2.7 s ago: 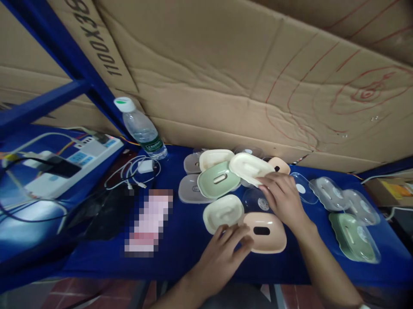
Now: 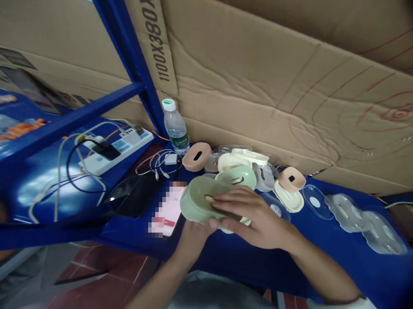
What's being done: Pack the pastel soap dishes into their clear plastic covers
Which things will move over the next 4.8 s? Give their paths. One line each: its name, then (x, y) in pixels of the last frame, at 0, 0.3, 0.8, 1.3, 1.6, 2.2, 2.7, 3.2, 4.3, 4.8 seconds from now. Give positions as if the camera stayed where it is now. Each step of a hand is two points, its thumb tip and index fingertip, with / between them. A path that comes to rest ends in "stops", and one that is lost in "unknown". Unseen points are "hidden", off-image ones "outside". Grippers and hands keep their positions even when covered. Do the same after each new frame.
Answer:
green soap dish: (206, 200) (226, 153) (190, 161) stops
cream soap tray: hidden (196, 203) (187, 202) (207, 142) (197, 147) stops
gray soap dish: (344, 213) (344, 213) (344, 213) (344, 213) (344, 213) (345, 209) (341, 201) (235, 196) (226, 159) (214, 172)
cream soap tray: hidden hidden hidden hidden hidden hidden hidden hidden (200, 202) (197, 210)
right hand: (221, 228)/(207, 208) (227, 172)/(220, 166) (198, 177)/(192, 166) (210, 153)/(207, 150) (240, 170)/(237, 157) (321, 207)/(325, 199) (343, 210)/(356, 200) (255, 200)/(249, 178) (228, 174)/(222, 166) (211, 202)/(204, 183)

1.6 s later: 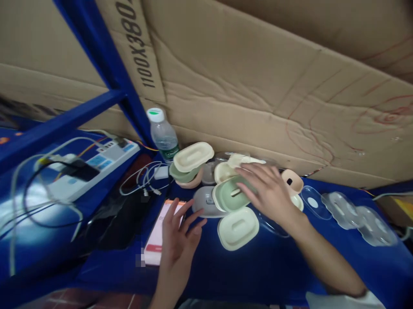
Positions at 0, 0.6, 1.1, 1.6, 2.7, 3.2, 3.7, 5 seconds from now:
gray soap dish: (342, 210) (343, 207) (340, 201) (241, 213) (224, 171) (212, 185) stops
cream soap tray: hidden hidden hidden hidden (200, 222) (199, 233) (222, 166) (221, 155)
gray soap dish: (375, 226) (375, 226) (375, 226) (375, 226) (375, 226) (375, 226) (375, 226) (332, 218)
left hand: (197, 220)/(177, 199) (252, 248)/(264, 241) (273, 252)/(271, 222) (244, 235)/(207, 200) (200, 240)/(165, 209) (193, 254)/(162, 216) (186, 257)/(157, 210) (295, 294)/(260, 211)
right hand: (242, 182)/(237, 168) (320, 207)/(323, 198) (343, 210)/(354, 199) (263, 218)/(255, 195) (229, 188)/(222, 179) (215, 226)/(205, 204) (228, 190)/(219, 181) (334, 244)/(343, 215)

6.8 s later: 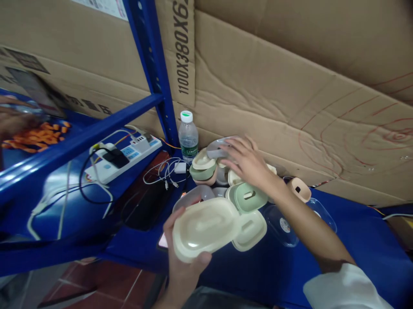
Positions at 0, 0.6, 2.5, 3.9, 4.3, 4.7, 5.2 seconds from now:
gray soap dish: (192, 200) (195, 203) (226, 182) stops
cream soap tray: (206, 227) (269, 164) stops
cream soap tray: (249, 230) (249, 230) (249, 230) (250, 228) (247, 227) (250, 240) (245, 239)
left hand: (210, 250)/(185, 207) (206, 217)/(206, 201) (235, 204)/(237, 190) (240, 250)/(246, 247) (238, 251)/(245, 244) (248, 264)/(246, 257) (239, 264)/(243, 248)
right hand: (220, 166)/(215, 153) (269, 182)/(265, 171) (324, 207)/(316, 205) unknown

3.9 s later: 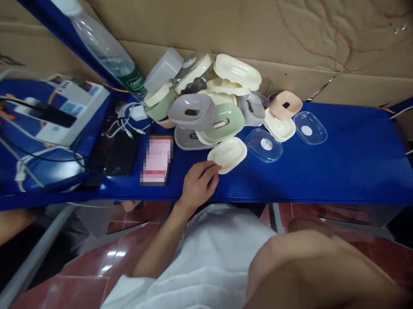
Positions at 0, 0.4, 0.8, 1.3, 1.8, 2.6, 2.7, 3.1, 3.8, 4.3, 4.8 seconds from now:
gray soap dish: (192, 111) (192, 111) (192, 111) (192, 111) (192, 111) (192, 111) (190, 111) (237, 157) (229, 173) (231, 178) (231, 179)
cream soap tray: (227, 154) (225, 155) (231, 165) (225, 165) (226, 166) (228, 173) (229, 172) (229, 178) hidden hidden hidden
clear plastic cover: (264, 144) (264, 144) (264, 144) (264, 144) (263, 154) (276, 165) (276, 165) (276, 165) (276, 165) (277, 164) (268, 183)
left hand: (215, 172)/(222, 169) (215, 174)/(221, 168) (228, 182)/(225, 178) (219, 184)/(219, 171) (217, 183)/(216, 177) (219, 186)/(220, 175) (220, 187)/(220, 176) (221, 189)/(214, 163) (220, 188)/(221, 171) (220, 192)/(226, 181) (220, 193)/(220, 171)

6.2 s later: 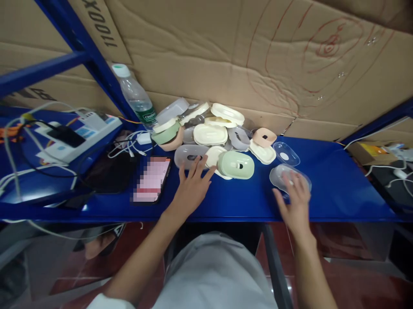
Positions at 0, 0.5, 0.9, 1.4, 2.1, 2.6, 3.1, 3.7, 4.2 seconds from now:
green soap dish: (237, 165) (244, 184) (222, 192) (216, 193) (215, 193) (215, 194) (215, 194) (215, 193) (222, 199)
cream soap tray: (216, 160) (218, 195) (216, 207) hidden hidden hidden hidden hidden hidden
gray soap dish: (192, 157) (192, 157) (192, 157) (192, 157) (195, 159) (190, 153) (201, 166) (194, 170) (194, 170)
gray soap dish: (239, 138) (239, 138) (239, 138) (239, 138) (239, 138) (239, 138) (239, 137) (241, 169) (241, 169)
clear plastic cover: hidden hidden hidden hidden hidden hidden hidden (249, 157) (223, 197)
left hand: (207, 179)/(216, 169) (212, 211)/(218, 200) (207, 210)/(210, 197) (205, 210)/(204, 203) (191, 171)/(197, 165) (191, 166)/(192, 160) (196, 177)/(201, 167) (205, 210)/(210, 194) (207, 212)/(212, 189)
right hand: (273, 190)/(280, 173) (246, 200)/(244, 190) (224, 211)/(216, 200) (230, 209)/(219, 200) (227, 210)/(221, 199) (253, 159)/(249, 149) (246, 128)/(243, 125) (255, 160)/(246, 153) (228, 214)/(221, 198)

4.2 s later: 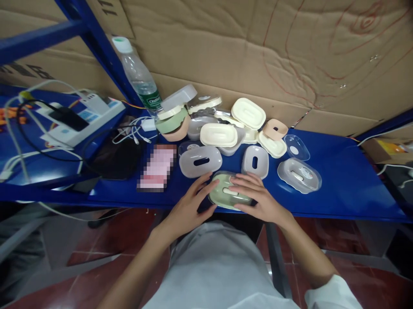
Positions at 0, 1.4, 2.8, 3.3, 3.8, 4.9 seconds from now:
green soap dish: (230, 191) (231, 194) (334, 178) stops
gray soap dish: (201, 160) (201, 160) (225, 187) (227, 187) (247, 175) (221, 186)
gray soap dish: (255, 162) (255, 162) (261, 167) (264, 162) stops
clear plastic cover: (231, 190) (233, 191) (337, 177) stops
cream soap tray: (219, 135) (219, 135) (219, 135) (219, 135) (219, 138) (221, 194)
left hand: (213, 203)/(220, 181) (217, 206)/(222, 189) (210, 201)/(217, 197) (199, 173)/(205, 158) (210, 153)/(214, 149) (208, 193)/(214, 181)
right hand: (235, 206)/(228, 191) (234, 213)/(230, 199) (249, 187)/(251, 174) (241, 206)/(236, 191) (254, 196)/(250, 182) (230, 208)/(224, 194)

